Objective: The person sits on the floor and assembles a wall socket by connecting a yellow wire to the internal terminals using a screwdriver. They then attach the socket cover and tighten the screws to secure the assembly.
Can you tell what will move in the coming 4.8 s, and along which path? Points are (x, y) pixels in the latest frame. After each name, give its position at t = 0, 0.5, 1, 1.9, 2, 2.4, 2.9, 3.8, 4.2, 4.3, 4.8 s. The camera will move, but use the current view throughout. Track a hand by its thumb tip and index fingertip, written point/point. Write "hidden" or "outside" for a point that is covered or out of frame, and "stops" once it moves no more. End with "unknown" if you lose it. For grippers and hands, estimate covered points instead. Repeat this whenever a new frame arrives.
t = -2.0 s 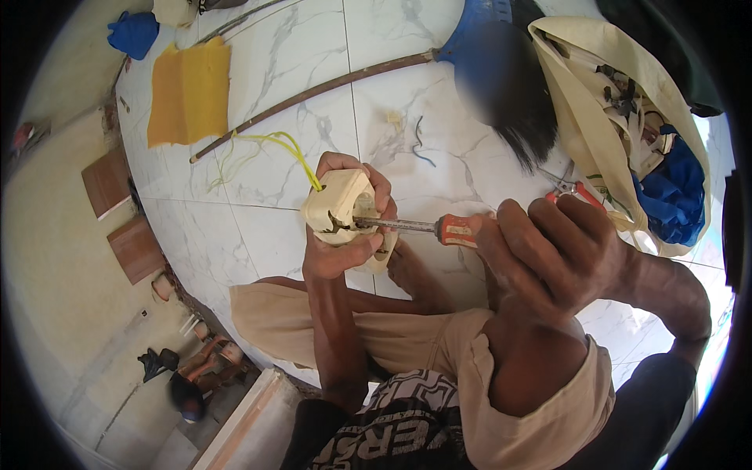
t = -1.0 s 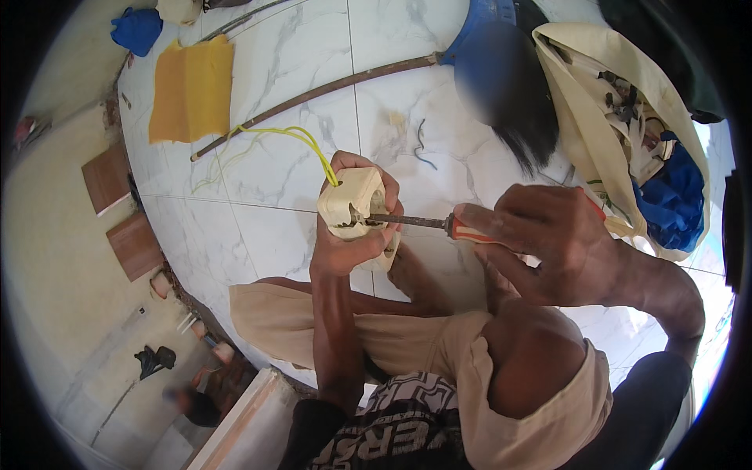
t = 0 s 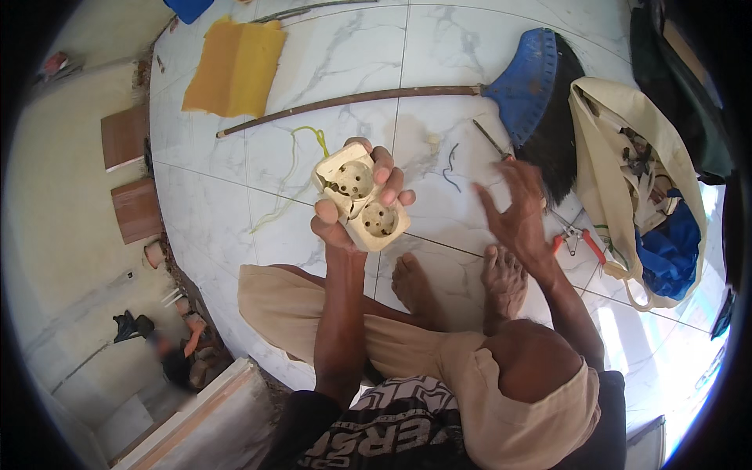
cream double wall socket with yellow wires: (362, 197) (383, 178) (365, 164) (383, 157) (384, 158) (391, 158) (394, 157) (392, 156) (389, 166) (378, 167) (369, 165)
screwdriver with red and white striped handle: (505, 156) (505, 156) (505, 156) (505, 156) (505, 156) (505, 156) (505, 156) (505, 156) (505, 165) (510, 166) (462, 214)
small metal screw: hidden hidden hidden (454, 152) (453, 151) (404, 180) hidden hidden hidden hidden hidden
left hand: (296, 219)/(363, 146) (388, 202)/(387, 177) (369, 192)/(375, 172) (374, 187)/(385, 164) (372, 187)/(383, 167) (388, 190)/(389, 170) (397, 195)/(390, 170) (397, 190)/(388, 170) (405, 199)/(390, 161) (404, 198)/(389, 162) (415, 186)/(386, 165)
right hand: (478, 187)/(483, 162) (404, 206)/(397, 197) (457, 167)/(455, 159) (464, 171)/(465, 162) (459, 167)/(460, 160) (425, 191)/(422, 181) (420, 188)/(422, 186) (432, 179)/(437, 168) (512, 188)/(520, 174) (515, 194)/(521, 179) (490, 245)/(488, 215)

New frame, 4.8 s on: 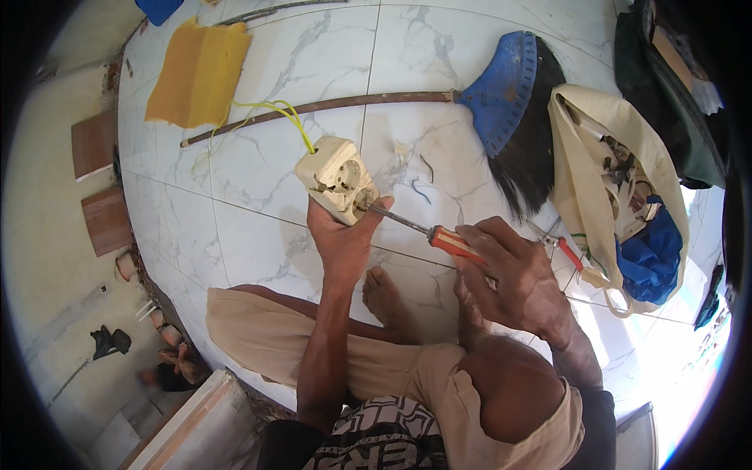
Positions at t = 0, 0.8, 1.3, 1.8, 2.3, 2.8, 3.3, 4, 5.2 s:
cream double wall socket with yellow wires: (337, 180) (332, 182) (331, 181) (329, 180) (334, 177) (337, 178) (335, 176) (331, 179) (321, 180)
screwdriver with red and white striped handle: (438, 236) (427, 240) (426, 235) (426, 232) (427, 239) (431, 236) (431, 240) (427, 237) (413, 238)
left hand: (386, 201)/(356, 179) (382, 201)/(348, 177) (383, 200)/(346, 177) (384, 199)/(346, 179) (385, 199)/(349, 169) (385, 198)/(353, 177) (384, 200)/(350, 170) (383, 199)/(349, 169) (373, 199)/(337, 169)
right hand: (467, 266)/(465, 235) (459, 267)/(455, 235) (466, 266)/(460, 230) (474, 266)/(460, 235) (459, 269)/(457, 232) (459, 269)/(458, 231) (453, 266)/(453, 239) (453, 276)/(452, 236) (440, 267)/(433, 243)

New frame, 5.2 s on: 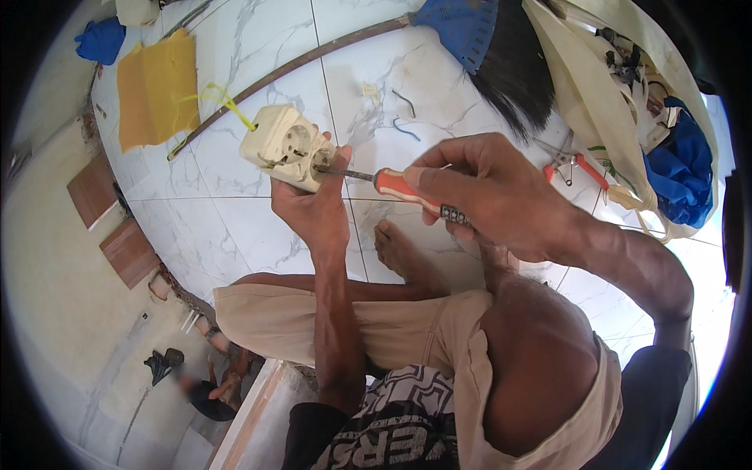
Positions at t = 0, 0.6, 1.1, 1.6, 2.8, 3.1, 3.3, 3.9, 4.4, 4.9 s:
cream double wall socket with yellow wires: (288, 147) (288, 144) (286, 147) (284, 148) (324, 229) (285, 328) (248, 366) outside (110, 442) (107, 377)
screwdriver with red and white striped handle: (394, 183) (399, 187) (398, 187) (392, 194) (537, 161) stops
left hand: (348, 151)/(303, 130) (348, 149)/(302, 127) (346, 145)/(302, 128) (343, 149)/(305, 132) (379, 294)/(325, 201) (258, 337)/(261, 243) (181, 336)/(220, 301) unknown
right hand: (431, 212)/(421, 184) (432, 210)/(416, 174) (433, 201)/(419, 162) (415, 214)/(404, 181) (317, 118)/(222, 155) (281, 227)/(208, 260) (215, 299)/(149, 319) unknown

